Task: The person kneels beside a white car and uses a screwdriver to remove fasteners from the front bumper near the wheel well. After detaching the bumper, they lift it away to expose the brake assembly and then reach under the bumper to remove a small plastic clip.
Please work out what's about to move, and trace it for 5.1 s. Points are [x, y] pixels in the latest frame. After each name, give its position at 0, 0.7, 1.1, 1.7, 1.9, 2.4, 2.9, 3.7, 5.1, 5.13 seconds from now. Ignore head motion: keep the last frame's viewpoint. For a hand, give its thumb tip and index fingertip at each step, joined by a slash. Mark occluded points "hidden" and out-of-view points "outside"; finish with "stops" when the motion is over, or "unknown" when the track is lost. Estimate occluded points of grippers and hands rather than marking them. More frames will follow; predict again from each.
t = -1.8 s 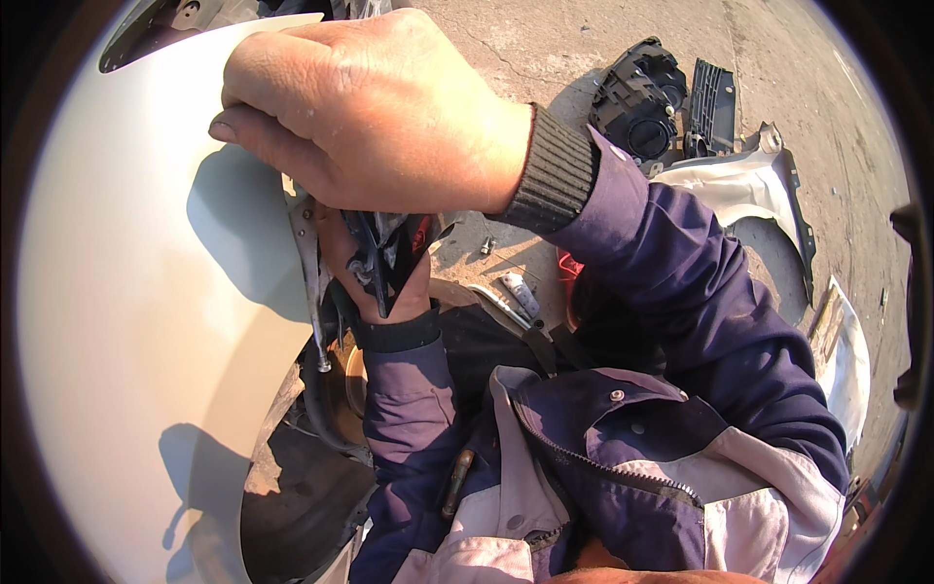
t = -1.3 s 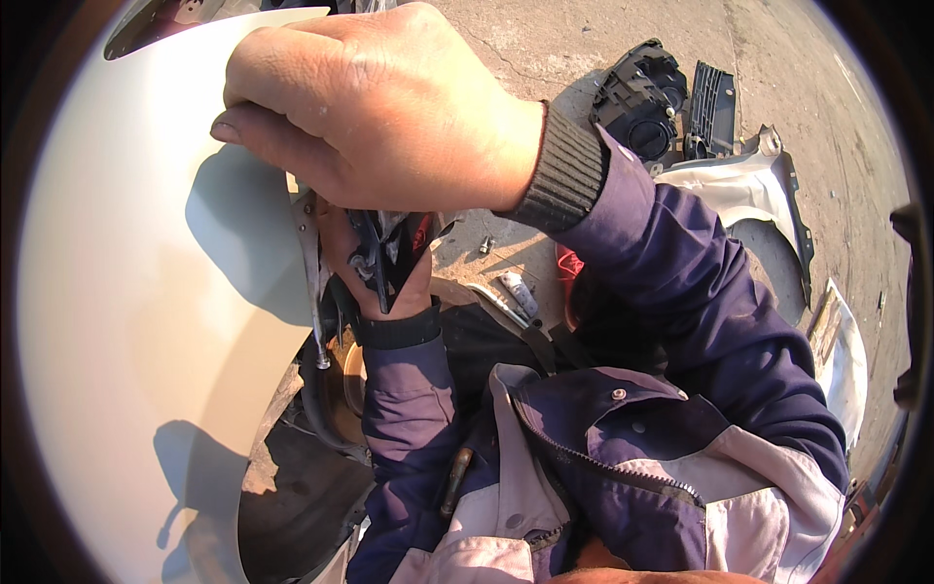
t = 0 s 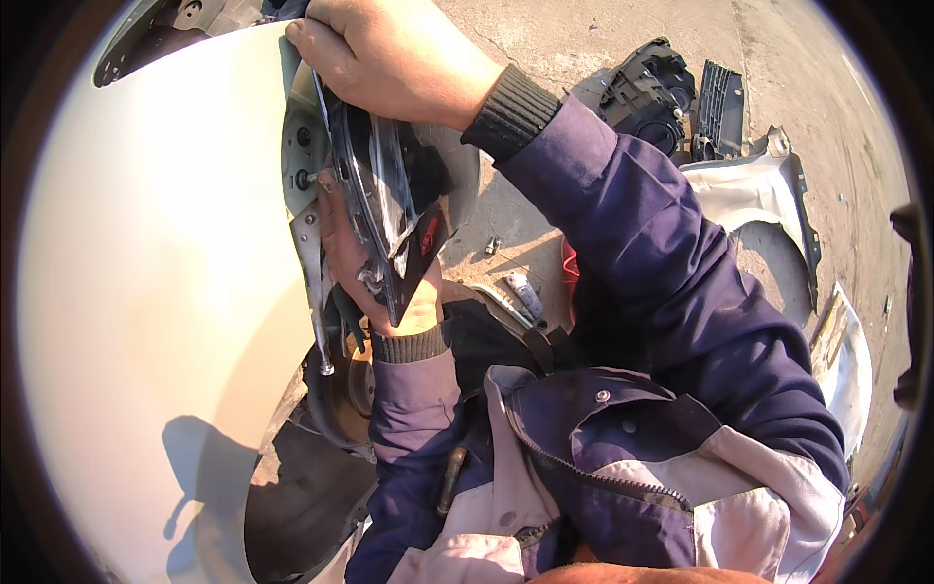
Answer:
L-shaped metal key wrench: hidden hidden [273, 62] [247, 128] [252, 194] [342, 289] [327, 277] [301, 255] [203, 146] [204, 137]
black front bumper: [409, 182] [408, 183] [409, 197] [410, 229] [411, 39] [409, 87] [418, 109] [414, 75] [402, 231] [402, 232]
left hand: [434, 201]/[333, 170] [421, 203]/[331, 168] [428, 199]/[337, 160] [376, 200]/[342, 170] [419, 198]/[346, 172] [374, 213]/[321, 195] [350, 241]/[299, 224] [370, 221]/[316, 206] [433, 200]/[344, 174] [434, 201]/[342, 173]
right hand: [298, 38]/[319, 33] [315, 58]/[326, 59] [282, 89]/[310, 78] [265, 166]/[291, 133] [279, 217]/[298, 183] [339, 297]/[350, 265] [353, 310]/[355, 291] [320, 264]/[321, 231] [253, 146]/[264, 115] [256, 143]/[266, 114]

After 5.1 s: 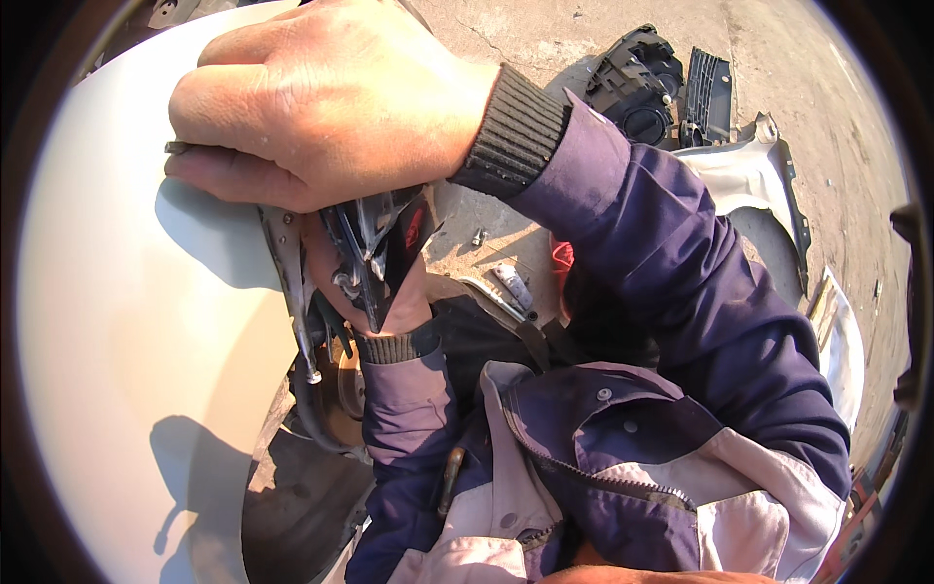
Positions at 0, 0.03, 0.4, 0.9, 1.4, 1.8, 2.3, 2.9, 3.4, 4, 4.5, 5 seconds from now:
L-shaped metal key wrench: [180, 147] [180, 138] [452, 237] stops
off-white car fender panel: [146, 292] [146, 292] [146, 292] [146, 292] [146, 292] [146, 292] [105, 349] [111, 362] [131, 326] [159, 313] [166, 313] [173, 311]
black front bumper: [387, 226] [386, 227] [390, 132] [384, 141] [384, 127] [383, 128] [387, 165] stops
left hand: [418, 192]/[323, 168] [420, 193]/[321, 167] [388, 204]/[286, 183] [378, 205]/[276, 205] [293, 342]/[363, 260] [354, 277]/[352, 260] [260, 303]/[239, 255] [255, 273]/[239, 213] [353, 359]/[312, 366] [332, 321]/[354, 305] [447, 290]/[459, 258] [445, 232]/[463, 249]
right hand: [220, 142]/[231, 106] [224, 138]/[234, 105] outside outside [462, 128]/[473, 129] [460, 147]/[462, 142] [195, 18]/[226, 17] outside/[236, 34] outside outside outside outside

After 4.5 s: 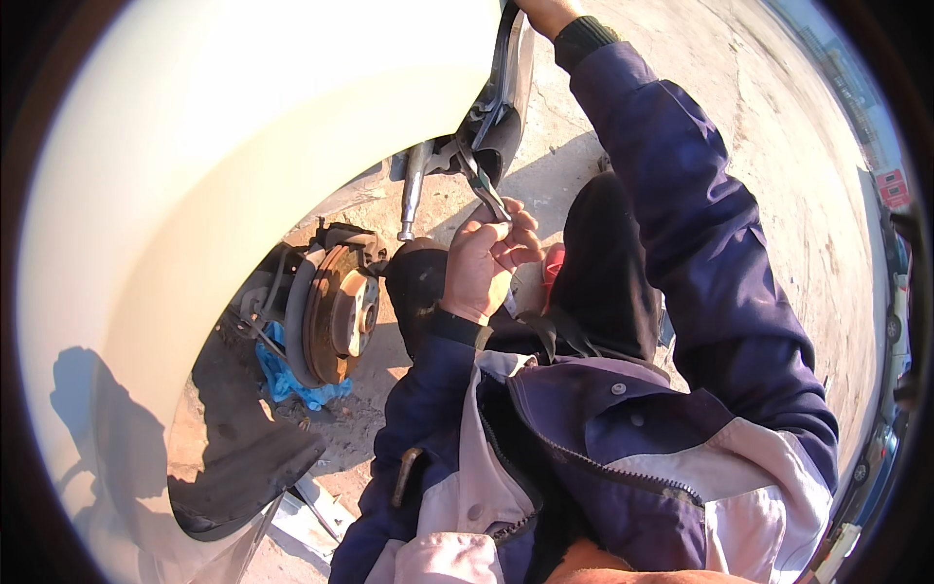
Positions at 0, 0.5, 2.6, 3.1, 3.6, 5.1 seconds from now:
off-white car fender panel: [197, 146] [204, 151] hidden hidden [243, 196] [132, 347]
left hand: [498, 223]/[515, 202] [510, 179]/[513, 202] [319, 302]/[285, 286] [311, 311]/[280, 294] [310, 306]/[274, 294] [287, 474]/[290, 484]

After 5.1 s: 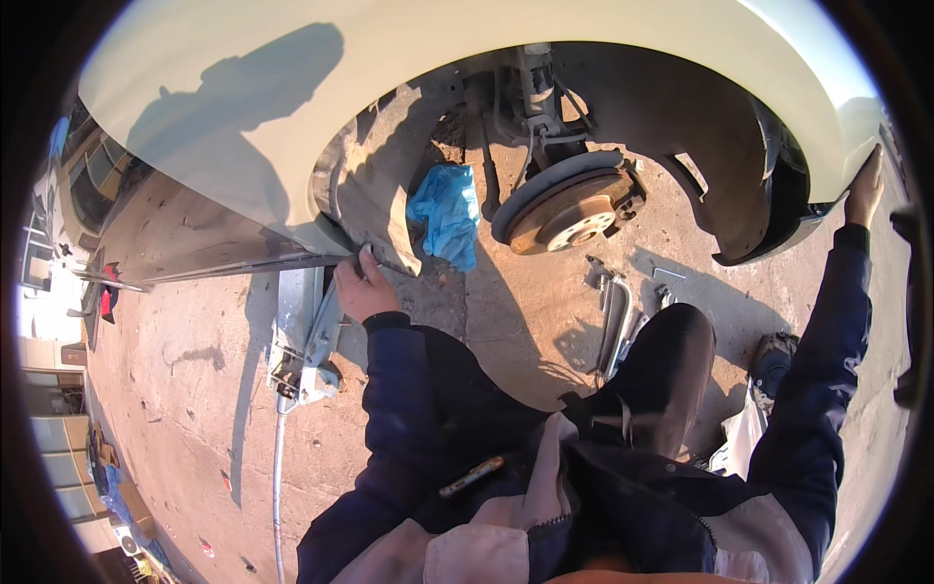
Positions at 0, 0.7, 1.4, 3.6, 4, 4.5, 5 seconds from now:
off-white car fender panel: [452, 22] [373, 49] [355, 6] [465, 56] [464, 55] [446, 49] [445, 50]
dusty plastic wheel-well liner: [372, 182] [372, 182] [372, 182] [388, 206] [386, 214] [389, 215] [394, 214]
left hand: [367, 251]/[356, 261] [376, 243]/[286, 232] [354, 237]/[264, 224] [356, 238]/[271, 227] [343, 226]/[269, 226] stops
right hand: [874, 147]/[859, 141] [878, 159]/[867, 159] [861, 153]/[854, 150] [398, 189]/[379, 209] [394, 187]/[377, 206] [423, 124]/[416, 133] [455, 83]/[445, 83]

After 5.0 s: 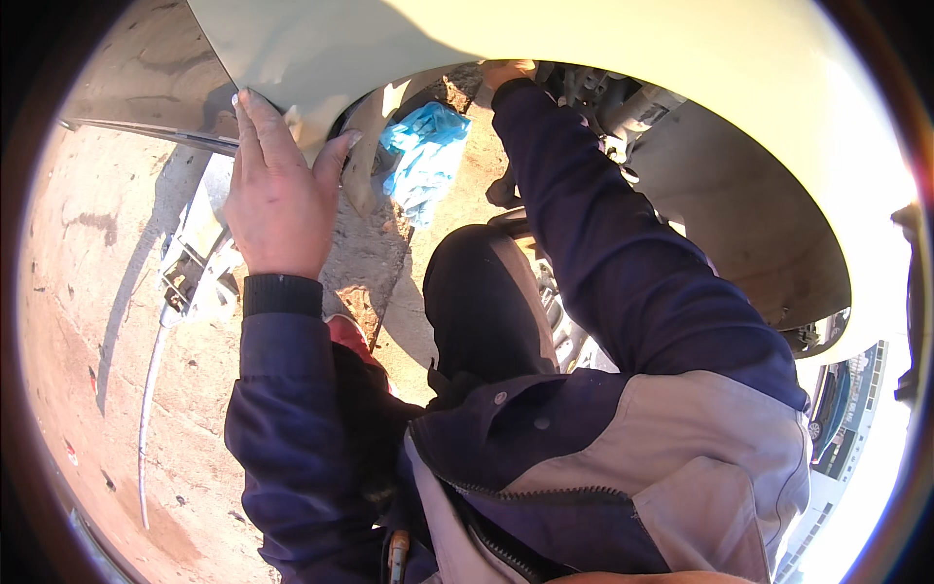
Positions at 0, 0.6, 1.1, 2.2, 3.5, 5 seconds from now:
off-white car fender panel: [628, 32] [620, 33] [607, 25] [564, 10] [616, 44] [644, 75]
left hand: [345, 133]/[251, 91] [344, 133]/[253, 91] [354, 133]/[254, 88] [365, 135]/[258, 95] [350, 140]/[250, 92] [383, 130]/[361, 166]
right hand: [516, 37]/[504, 30] [500, 36]/[497, 30] [505, 37]/[503, 33] [507, 39]/[497, 41] [393, 116]/[376, 126] [394, 115]/[362, 127]

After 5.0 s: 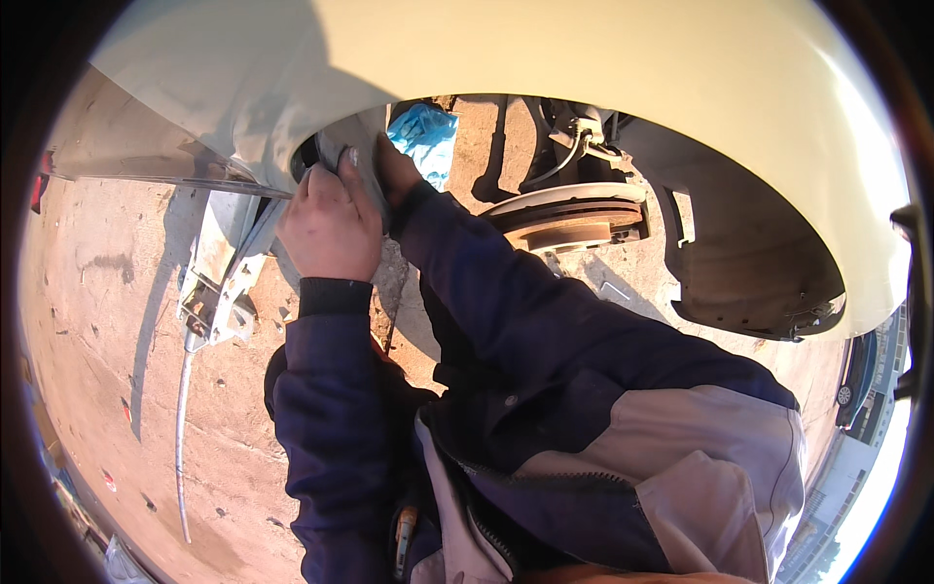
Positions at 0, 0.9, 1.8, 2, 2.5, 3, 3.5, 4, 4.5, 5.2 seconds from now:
off-white car fender panel: [598, 51] [596, 38] [504, 4] outside [525, 7] [549, 24] [628, 11] [607, 9] [617, 16] [610, 35]
dusty plastic wheel-well liner: [355, 149] [331, 143] [359, 160] [363, 167] [359, 164] [345, 168] [344, 136] [344, 142] [344, 146] [334, 134]
left hand: [348, 156]/[335, 191] [330, 205]/[289, 216] [339, 201]/[280, 188] [339, 199]/[283, 188] [327, 199]/[280, 190] [322, 195]/[274, 190] [325, 196]/[270, 190] [326, 198]/[270, 193] [322, 195]/[270, 192] [318, 186]/[268, 190]
right hand: [375, 127]/[348, 143] [363, 119]/[337, 138] [372, 132]/[344, 142] [374, 130]/[346, 141] [374, 145]/[347, 151] [369, 128]/[341, 139] [468, 34]/[459, 39] [479, 12]/[466, 17] [476, 8]/[465, 11] [368, 122]/[351, 130]

